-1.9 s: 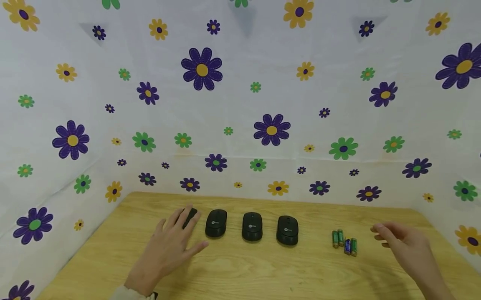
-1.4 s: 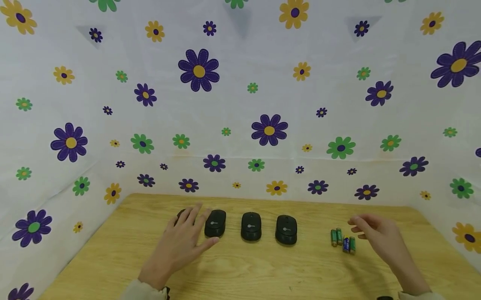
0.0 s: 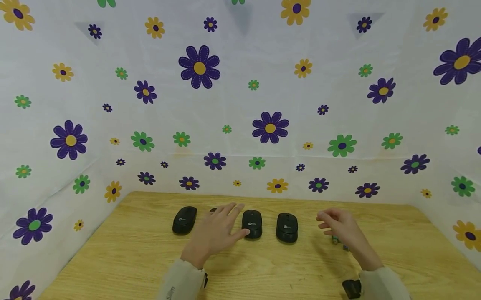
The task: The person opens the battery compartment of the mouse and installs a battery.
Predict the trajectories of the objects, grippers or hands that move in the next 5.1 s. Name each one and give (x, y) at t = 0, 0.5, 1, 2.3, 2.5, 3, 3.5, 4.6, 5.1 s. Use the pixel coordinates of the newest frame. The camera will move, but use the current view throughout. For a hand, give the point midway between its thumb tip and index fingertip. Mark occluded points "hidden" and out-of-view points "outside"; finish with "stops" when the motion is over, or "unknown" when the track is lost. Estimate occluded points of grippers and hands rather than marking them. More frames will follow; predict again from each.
left hand: (247, 215) (253, 211) (260, 207) (285, 213) (287, 216) (290, 219) (284, 221) (283, 226) (282, 219)
right hand: (316, 211) (312, 211) (306, 211) (296, 212) (296, 214) (294, 216) (292, 218) (292, 224) (290, 222)

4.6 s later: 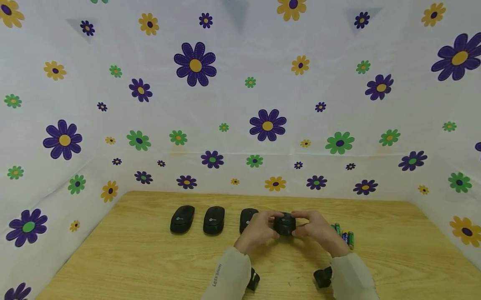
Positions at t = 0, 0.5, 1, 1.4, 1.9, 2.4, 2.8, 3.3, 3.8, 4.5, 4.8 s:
black wireless mouse: (284, 223) (284, 220) (284, 220) (285, 225) (286, 229) (287, 237) (286, 246) (284, 256) stops
left hand: (282, 225) (281, 218) (280, 215) (280, 215) (281, 220) (282, 226) (281, 232) (280, 243) stops
right hand: (291, 222) (290, 221) (290, 219) (290, 221) (292, 221) (290, 223) (290, 228) (288, 239) (287, 241) (287, 240) (288, 235)

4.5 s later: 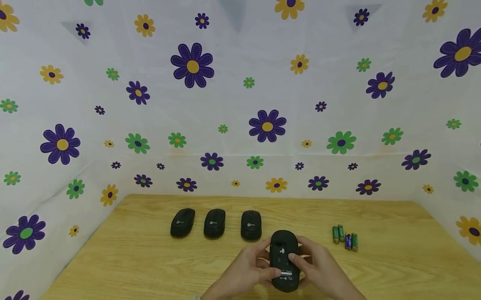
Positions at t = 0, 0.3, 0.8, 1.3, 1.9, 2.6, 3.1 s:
black battery cover: (287, 240) (287, 236) (295, 217) (302, 214) (304, 216) (301, 223) (304, 221)
right hand: (288, 244) (289, 239) (299, 222) (307, 214) (308, 214) (307, 220) (312, 216)

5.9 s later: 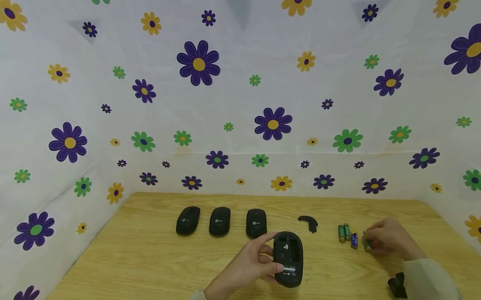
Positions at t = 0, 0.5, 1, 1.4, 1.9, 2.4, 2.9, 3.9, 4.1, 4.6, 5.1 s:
green AA battery: (366, 242) (363, 238) (355, 234) (347, 233) (337, 233) (329, 234) (320, 234) (305, 240) (303, 240) (297, 242) (295, 245)
right hand: (361, 233) (359, 230) (352, 224) (344, 225) (334, 225) (325, 225) (316, 226) (302, 228) (300, 228) (296, 230) (294, 233)

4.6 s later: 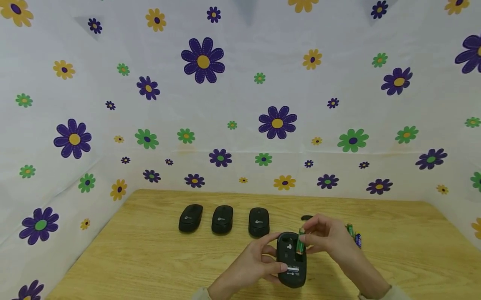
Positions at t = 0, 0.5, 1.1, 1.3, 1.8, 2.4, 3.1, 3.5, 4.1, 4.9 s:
black wireless mouse: (292, 260) (291, 259) (289, 257) (290, 257) (290, 256) (289, 256) (290, 256) (290, 257) (291, 258) (290, 246)
right hand: (299, 230) (297, 233) (296, 235) (297, 232) (290, 232) (289, 233) (289, 234) (290, 237) (291, 238) (295, 237)

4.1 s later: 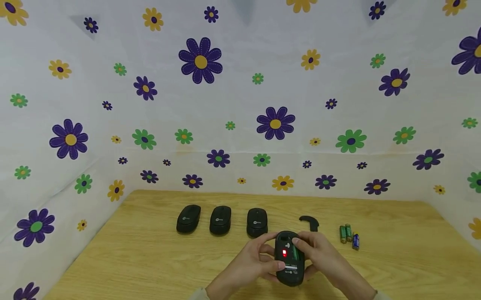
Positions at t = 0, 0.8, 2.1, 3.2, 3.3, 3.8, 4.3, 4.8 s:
black wireless mouse: (289, 258) (288, 246) (291, 228) (294, 226) (295, 225) (296, 229) stops
green AA battery: (296, 252) (293, 239) (295, 220) (298, 219) (299, 219) (299, 220) (299, 220) hidden
left hand: (283, 244) (280, 237) (284, 224) (289, 225) (289, 225) (286, 223) (269, 215) (257, 212)
right hand: (289, 239) (293, 237) (299, 223) (304, 222) (304, 222) (307, 221) (300, 215) (292, 216)

